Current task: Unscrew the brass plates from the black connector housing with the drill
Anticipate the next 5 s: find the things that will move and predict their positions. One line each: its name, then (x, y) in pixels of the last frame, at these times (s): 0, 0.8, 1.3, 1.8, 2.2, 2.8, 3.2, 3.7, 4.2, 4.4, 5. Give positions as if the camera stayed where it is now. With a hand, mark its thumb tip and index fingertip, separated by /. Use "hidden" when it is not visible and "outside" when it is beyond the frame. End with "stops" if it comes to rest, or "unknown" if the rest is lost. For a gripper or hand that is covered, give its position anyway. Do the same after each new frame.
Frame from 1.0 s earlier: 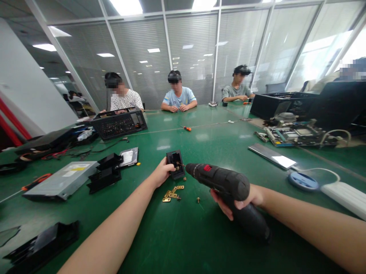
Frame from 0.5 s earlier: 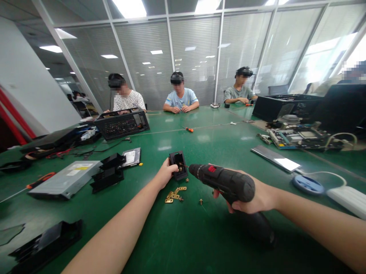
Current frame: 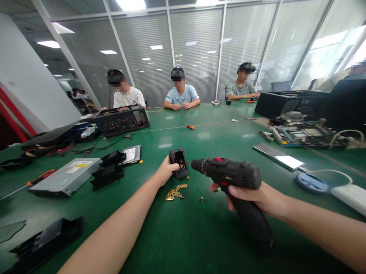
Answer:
black cordless drill: (233, 177) (233, 187) (232, 200) (230, 197) (231, 196) stops
right hand: (226, 190)/(211, 171) (217, 207)/(207, 171) (214, 217)/(205, 172) (215, 217)/(208, 175) (216, 216)/(209, 174) (218, 215)/(208, 175) (218, 214)/(208, 175) (222, 226)/(207, 174) (225, 235)/(205, 179) (226, 234)/(207, 189) (227, 235)/(211, 196)

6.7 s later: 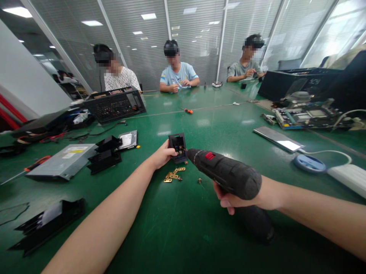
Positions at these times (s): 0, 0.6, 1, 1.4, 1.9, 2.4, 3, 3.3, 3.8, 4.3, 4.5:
right hand: (221, 212)/(202, 171) (220, 211)/(203, 163) (220, 212)/(202, 162) (220, 213)/(201, 167) (220, 213)/(201, 167) (220, 212)/(209, 184) (219, 213)/(201, 160) (219, 211)/(201, 158) (219, 213)/(198, 161) (218, 211)/(200, 158) (218, 211)/(200, 156)

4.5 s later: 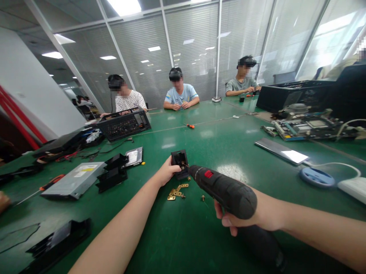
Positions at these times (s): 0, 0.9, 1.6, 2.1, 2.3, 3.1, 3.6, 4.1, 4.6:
black cordless drill: (226, 195) (227, 194) (233, 183) (232, 183) (231, 185) (229, 185) (230, 185) stops
right hand: (223, 233)/(203, 173) (223, 231)/(203, 175) (227, 214)/(206, 176) (224, 216)/(204, 180) (225, 223)/(204, 176) (231, 230)/(213, 205) (231, 229)/(209, 203) (231, 229)/(208, 201) (233, 229)/(211, 204)

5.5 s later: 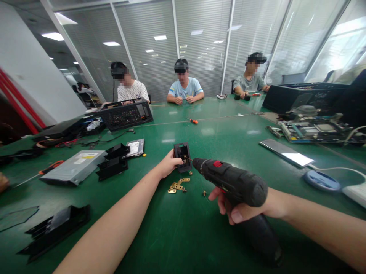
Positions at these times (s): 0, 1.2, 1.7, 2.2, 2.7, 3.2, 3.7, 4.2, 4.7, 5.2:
black cordless drill: (235, 184) (234, 184) (234, 184) (229, 189) (231, 189) (229, 191) (226, 193) (226, 191) (238, 179) (241, 182)
right hand: (233, 226)/(212, 199) (232, 227)/(213, 203) (232, 227)/(214, 203) (233, 241)/(210, 205) (236, 243)/(211, 207) (236, 244)/(209, 205) (232, 248)/(217, 214) (223, 230)/(213, 196) (222, 198)/(213, 169) (223, 204)/(215, 170)

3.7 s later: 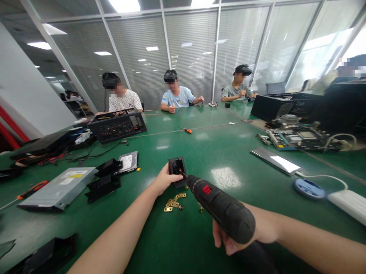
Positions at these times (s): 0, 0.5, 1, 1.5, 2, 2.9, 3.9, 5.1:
black cordless drill: (224, 212) (224, 210) (235, 196) (237, 199) (239, 199) (233, 197) (236, 196) (237, 199)
right hand: outside/(216, 236) (224, 256)/(211, 216) (221, 219)/(210, 185) (222, 226)/(212, 186) (222, 223)/(223, 214) (221, 224)/(211, 193) (221, 220)/(223, 218) (221, 223)/(224, 218)

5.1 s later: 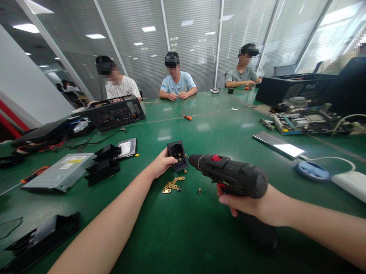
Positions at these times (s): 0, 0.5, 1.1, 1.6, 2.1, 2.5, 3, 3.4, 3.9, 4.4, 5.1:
right hand: (217, 202)/(220, 197) (217, 202)/(220, 197) (217, 202)/(221, 197) (217, 201)/(221, 197) (217, 203)/(221, 196) (217, 201)/(215, 191) (217, 201)/(216, 194) (217, 203)/(218, 196) (217, 201)/(220, 198) (217, 202)/(210, 187) (217, 202)/(219, 196)

